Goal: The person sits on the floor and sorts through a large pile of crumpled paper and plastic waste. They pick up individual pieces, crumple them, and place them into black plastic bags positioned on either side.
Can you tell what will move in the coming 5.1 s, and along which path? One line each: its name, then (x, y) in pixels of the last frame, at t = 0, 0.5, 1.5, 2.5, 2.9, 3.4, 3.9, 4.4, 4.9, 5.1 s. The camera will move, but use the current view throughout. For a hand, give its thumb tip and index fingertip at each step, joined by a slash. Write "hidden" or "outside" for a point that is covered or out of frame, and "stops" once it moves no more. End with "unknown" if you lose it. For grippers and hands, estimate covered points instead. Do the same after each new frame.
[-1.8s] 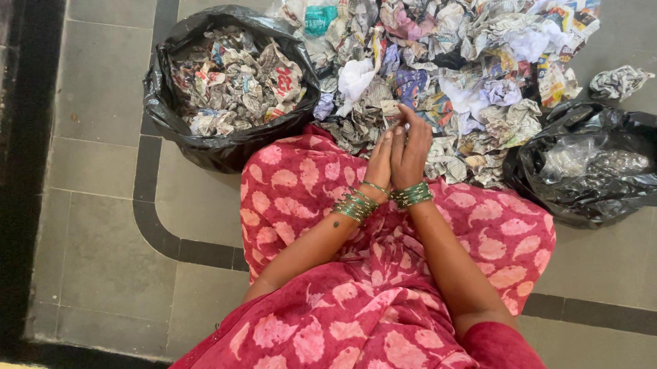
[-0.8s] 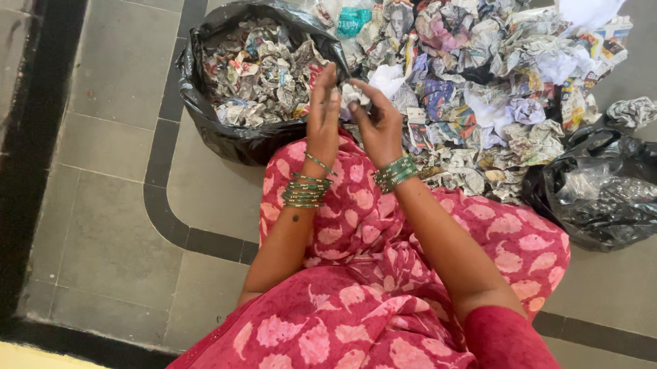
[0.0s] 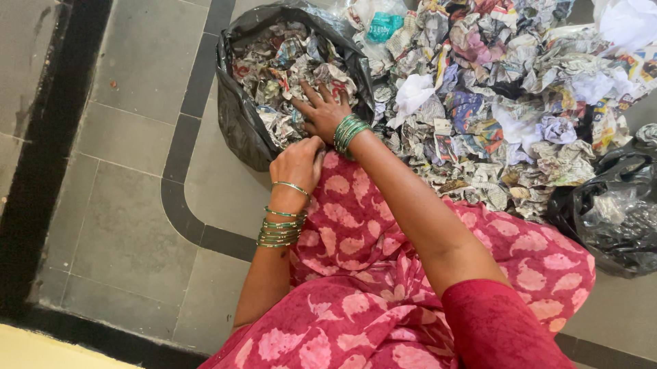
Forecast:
printed paper scrap with yellow picture: hidden hidden (460, 179) (474, 168) (464, 167) (461, 168) (457, 161) (455, 163) (464, 162) (466, 162)
left hand: (322, 152)/(319, 147) (325, 152)/(315, 138) (445, 192)/(453, 160) (455, 163)/(455, 154) (460, 176)/(455, 158) (450, 155)/(446, 150) (438, 137)/(435, 135) (437, 134)/(433, 133) (432, 133)/(429, 134) (430, 131)/(428, 134)
right hand: (306, 127)/(292, 98) (307, 126)/(298, 81) (463, 201)/(469, 162) (469, 171)/(477, 156) (460, 176)/(463, 169) (480, 168)/(480, 163) (469, 174)/(473, 167) (474, 169)/(477, 167) (484, 166)/(484, 156) (501, 160)/(488, 159)

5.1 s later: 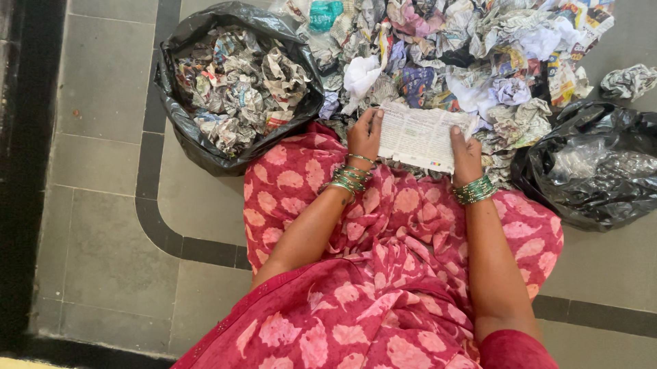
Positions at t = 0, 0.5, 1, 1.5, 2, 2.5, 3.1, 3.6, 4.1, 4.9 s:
printed paper scrap with yellow picture: (421, 137) (423, 136) (425, 128) (422, 123) (400, 138) (403, 144) (408, 144) (385, 139) (289, 103) (246, 99)
left hand: (380, 112)/(381, 116) (390, 118)/(387, 114) (385, 121)/(396, 118) (384, 123)/(389, 110) (391, 133)/(393, 119) (406, 144)/(406, 133) (401, 141)/(415, 128) (387, 123)/(388, 107) (295, 107)/(298, 90) (273, 144)/(267, 141)
right hand: (454, 130)/(444, 131) (436, 147)/(439, 135) (452, 143)/(446, 137) (451, 141)/(445, 135) (397, 154)/(412, 127) (410, 148)/(407, 132) (415, 140)/(413, 134) (388, 131)/(382, 113) (344, 90)/(340, 71) (252, 113)/(235, 92)

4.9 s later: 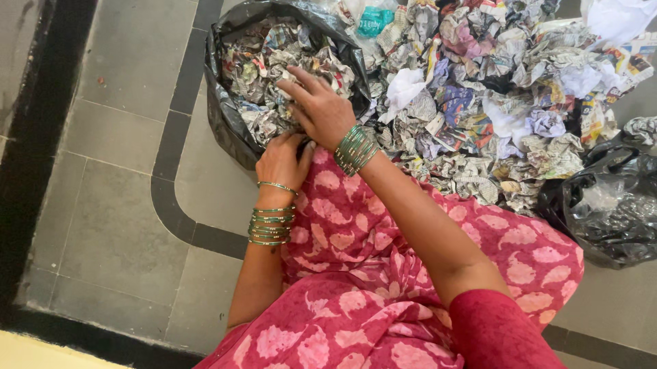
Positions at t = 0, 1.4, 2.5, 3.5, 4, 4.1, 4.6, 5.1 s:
white paper sheet: (506, 122) (506, 122) (448, 158) (458, 155) (459, 142) (459, 145) (453, 151) (457, 135)
left hand: (312, 143)/(306, 139) (420, 160)/(428, 141) (439, 152)/(431, 127) (439, 158)/(446, 141) (432, 155)/(448, 117) (435, 161)/(452, 122) (437, 164)/(456, 121) (428, 145)/(431, 102)
right hand: (296, 110)/(284, 86) (462, 156)/(459, 142) (457, 162)/(470, 153) (466, 158)/(467, 151) (499, 156)/(512, 138) (471, 157)/(509, 131) (462, 158)/(478, 130) (483, 164)/(489, 151)

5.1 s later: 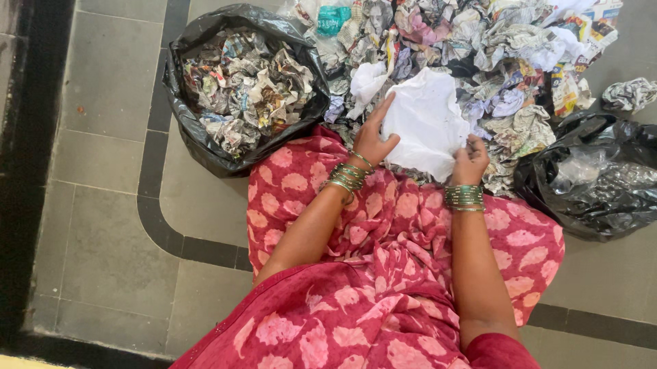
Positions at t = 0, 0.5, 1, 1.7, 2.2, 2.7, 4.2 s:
white paper sheet: (426, 123) (423, 137) (392, 140) (386, 132) (380, 128) (350, 102) (223, 111)
left hand: (396, 135)/(392, 93) (406, 129)/(400, 103) (389, 117)/(393, 107) (383, 117)/(398, 113) (374, 112)/(396, 111) (351, 108)/(347, 87) (210, 148)/(181, 109)
right hand: (458, 149)/(463, 136) (452, 150)/(457, 135) (388, 158)/(399, 131) (390, 141)/(389, 112) (386, 130)/(380, 109) (355, 131)/(359, 101) (255, 144)/(247, 123)

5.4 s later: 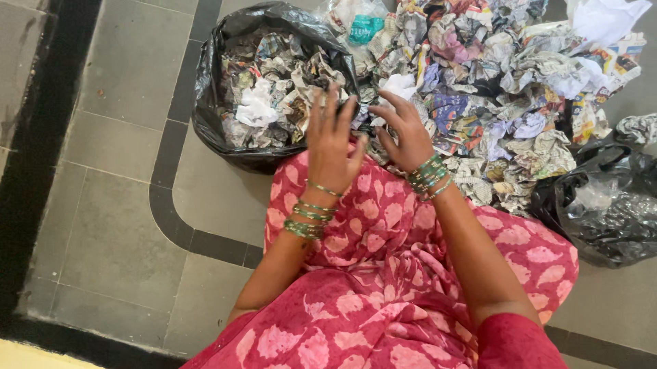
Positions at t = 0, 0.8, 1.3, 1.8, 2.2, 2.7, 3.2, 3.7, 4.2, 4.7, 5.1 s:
small clear plastic piece: hidden hidden (488, 108) (491, 119) (484, 131) (447, 144) (445, 149) (445, 150) (440, 157) (428, 153) (440, 154)
left hand: (363, 136)/(352, 95) (423, 165)/(432, 144) (427, 158)/(436, 145) (426, 155)/(435, 142) (446, 154)/(445, 125) (434, 147)/(433, 133) (432, 159)/(433, 149) (436, 163)/(437, 147) (433, 166)/(435, 150) (422, 152)/(423, 144) (432, 164)/(438, 151)
right hand: (379, 133)/(373, 108) (458, 139)/(460, 135) (478, 142)/(484, 116) (486, 147)/(491, 136) (486, 141)/(487, 137) (461, 153)/(470, 139) (446, 155)/(449, 138) (446, 155)/(453, 142) (443, 157)/(451, 148) (437, 160)/(435, 149) (444, 158)/(454, 143)

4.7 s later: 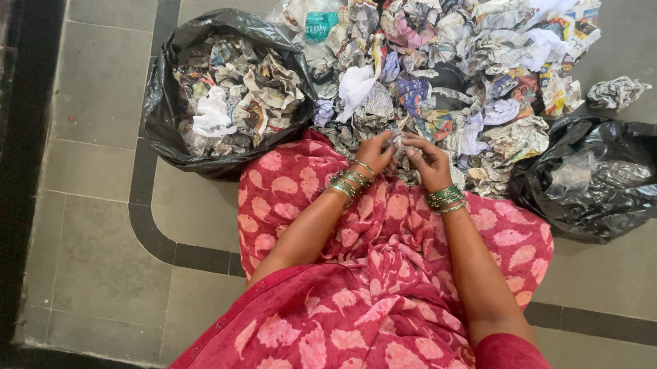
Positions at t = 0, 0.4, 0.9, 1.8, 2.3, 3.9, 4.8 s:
small clear plastic piece: (399, 147) (411, 147) (412, 147) (435, 151) (607, 180) hidden hidden
black bag of clear plastic waste: (586, 178) (586, 178) (586, 178) (586, 178) (586, 178) (625, 160) (611, 158)
left hand: (394, 147)/(394, 138) (405, 157)/(411, 143) (406, 152)/(408, 140) (428, 153)/(428, 144) (540, 198)/(556, 181) (515, 190)/(538, 149) (402, 156)/(410, 132)
right hand: (407, 153)/(404, 143) (415, 151)/(423, 134) (415, 150)/(417, 140) (439, 147)/(437, 138) (607, 182)/(632, 178) outside (512, 126)/(513, 112)

